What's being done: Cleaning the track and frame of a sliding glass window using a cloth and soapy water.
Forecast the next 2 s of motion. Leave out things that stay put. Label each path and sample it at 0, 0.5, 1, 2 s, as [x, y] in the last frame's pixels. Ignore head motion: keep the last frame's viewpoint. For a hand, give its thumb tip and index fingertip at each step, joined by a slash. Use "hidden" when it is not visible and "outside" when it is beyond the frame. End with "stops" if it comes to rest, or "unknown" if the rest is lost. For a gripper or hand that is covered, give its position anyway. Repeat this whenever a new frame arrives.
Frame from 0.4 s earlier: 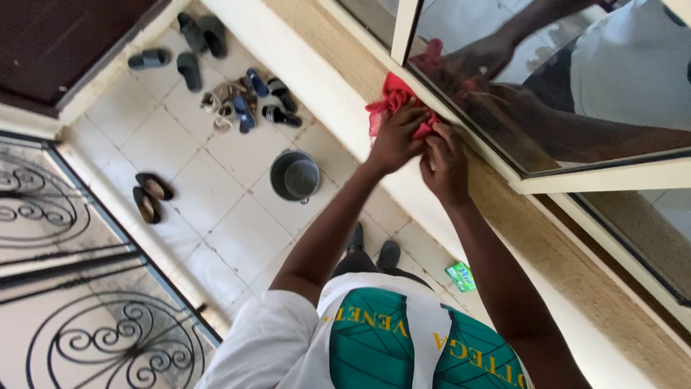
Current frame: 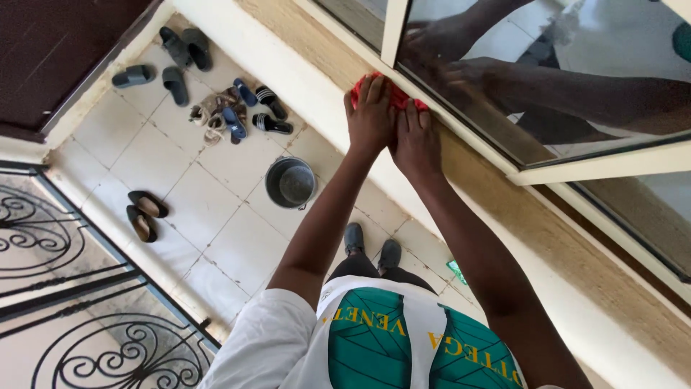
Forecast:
red cloth: [391, 99] [396, 99] [394, 95] [408, 132]
right hand: [395, 136]/[404, 115] [398, 135]/[407, 110] [402, 137]/[410, 109] [421, 186]/[417, 167]

